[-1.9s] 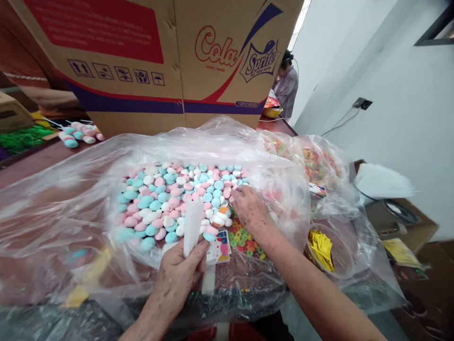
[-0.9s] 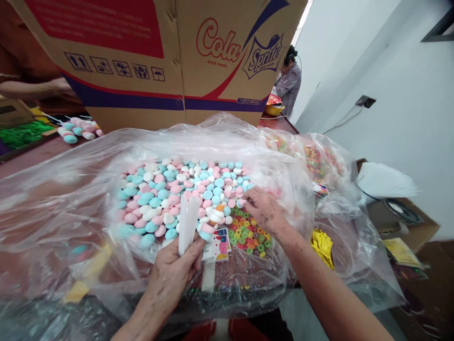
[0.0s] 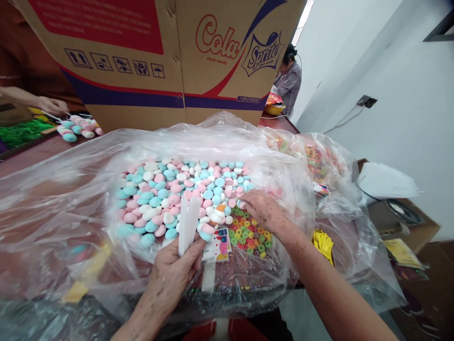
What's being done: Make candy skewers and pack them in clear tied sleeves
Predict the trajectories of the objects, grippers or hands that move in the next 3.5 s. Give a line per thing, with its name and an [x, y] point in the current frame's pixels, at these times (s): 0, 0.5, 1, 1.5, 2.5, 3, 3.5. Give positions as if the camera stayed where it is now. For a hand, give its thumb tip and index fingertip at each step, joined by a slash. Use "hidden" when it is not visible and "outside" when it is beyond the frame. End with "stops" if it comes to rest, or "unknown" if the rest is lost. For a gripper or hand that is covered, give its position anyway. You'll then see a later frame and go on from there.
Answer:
bundle of white sticks: [188, 225] [192, 227] [206, 228] [207, 229] [200, 233] [200, 230] [199, 216]
marshmallow skewer with orange rings: [214, 221] [216, 224] [221, 224] [223, 222] [223, 221] [223, 222] [231, 210]
left hand: [206, 238]/[200, 256] [208, 240]/[202, 258] [213, 240]/[207, 256] [211, 242]/[209, 256] [213, 244]/[207, 262] [212, 240]/[211, 248] [218, 229]/[212, 249]
right hand: [246, 205]/[240, 206] [242, 208]/[235, 205] [238, 204]/[236, 197] [236, 206]/[235, 198] [238, 209]/[234, 201] [236, 214]/[230, 208] [226, 218]/[235, 189]

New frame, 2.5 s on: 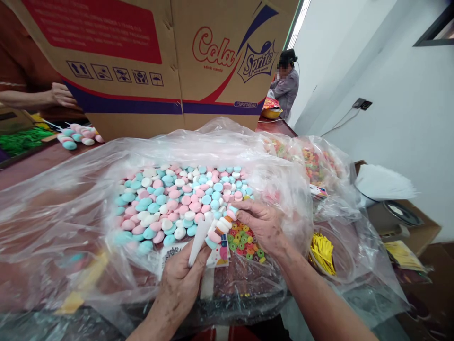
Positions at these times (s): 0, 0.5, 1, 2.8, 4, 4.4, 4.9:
bundle of white sticks: [199, 240] [199, 236] [198, 222] [187, 230] hidden [192, 233] [198, 248]
marshmallow skewer with orange rings: [221, 227] [221, 228] [228, 216] [363, 217] [362, 228] [361, 231] [358, 238]
left hand: [212, 251]/[207, 270] [211, 246]/[210, 255] [217, 235]/[212, 256] [209, 233]/[204, 235] unknown
right hand: [236, 214]/[232, 206] [234, 219]/[228, 214] [224, 224]/[234, 194] [357, 218]/[354, 207] [375, 239]/[369, 232] [320, 217]/[314, 211] [220, 242]/[222, 249]

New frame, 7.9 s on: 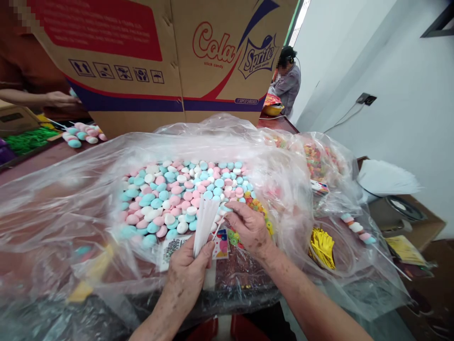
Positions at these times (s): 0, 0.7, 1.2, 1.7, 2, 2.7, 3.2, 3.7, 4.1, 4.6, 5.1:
bundle of white sticks: [204, 227] [193, 219] [193, 221] [212, 225] [211, 223] [212, 224] [202, 225] [187, 224] [184, 225] [188, 224] [206, 223]
marshmallow skewer with green rings: [219, 222] [210, 224] [209, 226] [221, 231] [221, 230] [221, 231] [217, 227] [204, 228] [202, 227] [204, 228] [216, 227]
left hand: [215, 240]/[214, 241] [211, 232]/[207, 243] [209, 236]/[202, 253] [219, 239]/[217, 248] [220, 238]/[218, 247] [221, 240]/[218, 250] [214, 238]/[209, 256] [201, 237]/[198, 258] [198, 237]/[196, 258] [201, 237]/[198, 259] [211, 238]/[210, 248]
right hand: [229, 214]/[222, 207] [237, 208]/[230, 206] [242, 213]/[231, 210] [242, 208]/[233, 205] [234, 218]/[224, 217] [242, 215]/[231, 212] [240, 212]/[231, 206] [233, 202]/[233, 203] [228, 192]/[225, 194] [231, 200]/[222, 191] [227, 208]/[229, 202]

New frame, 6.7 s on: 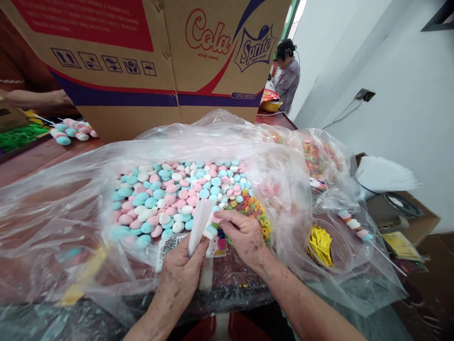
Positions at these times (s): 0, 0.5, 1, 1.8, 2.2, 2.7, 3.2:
bundle of white sticks: [200, 225] [184, 218] [177, 220] [191, 225] [206, 226] [207, 227] [200, 231]
marshmallow skewer with green rings: [212, 226] [204, 219] [198, 222] [209, 226] [217, 227] [218, 229] [213, 231]
left hand: [208, 240]/[206, 252] [201, 229]/[196, 253] [196, 232]/[191, 253] [202, 239]/[197, 255] [209, 241]/[208, 250] [210, 241]/[210, 249] [209, 245]/[206, 251]
right hand: [220, 223]/[211, 216] [243, 208]/[236, 208] [237, 209]/[232, 209] [232, 210]/[228, 207] [234, 209]/[228, 205] [234, 216]/[225, 212] [227, 225]/[217, 221]

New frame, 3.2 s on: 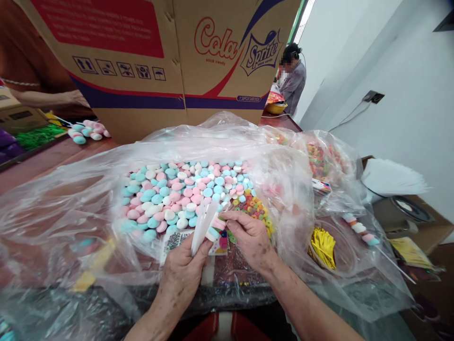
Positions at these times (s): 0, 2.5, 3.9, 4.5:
marshmallow skewer with green rings: [216, 228] [217, 225] [220, 224] [224, 216]
right hand: [229, 222]/[219, 218] [231, 205]/[235, 211] [233, 215]/[224, 205] [232, 216]/[227, 200]

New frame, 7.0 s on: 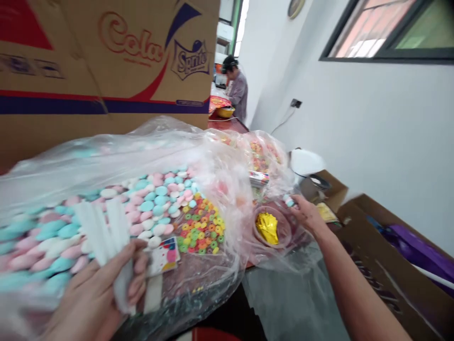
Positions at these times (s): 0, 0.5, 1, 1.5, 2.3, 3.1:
bundle of white sticks: [112, 248] [86, 269] [105, 261] [103, 247] [122, 229] [148, 222]
marshmallow skewer with green rings: [291, 204] [281, 218] stops
left hand: [147, 248]/[142, 249] [119, 250]/[119, 245] [136, 258]/[144, 258] [135, 255]/[131, 268] [145, 242]/[145, 250] [156, 242]/[155, 252]
right hand: [292, 206]/[289, 201] [231, 250]/[232, 222] [159, 237]/[145, 230] [185, 217]/[180, 216] [182, 224]/[176, 227] [182, 201]/[184, 200]

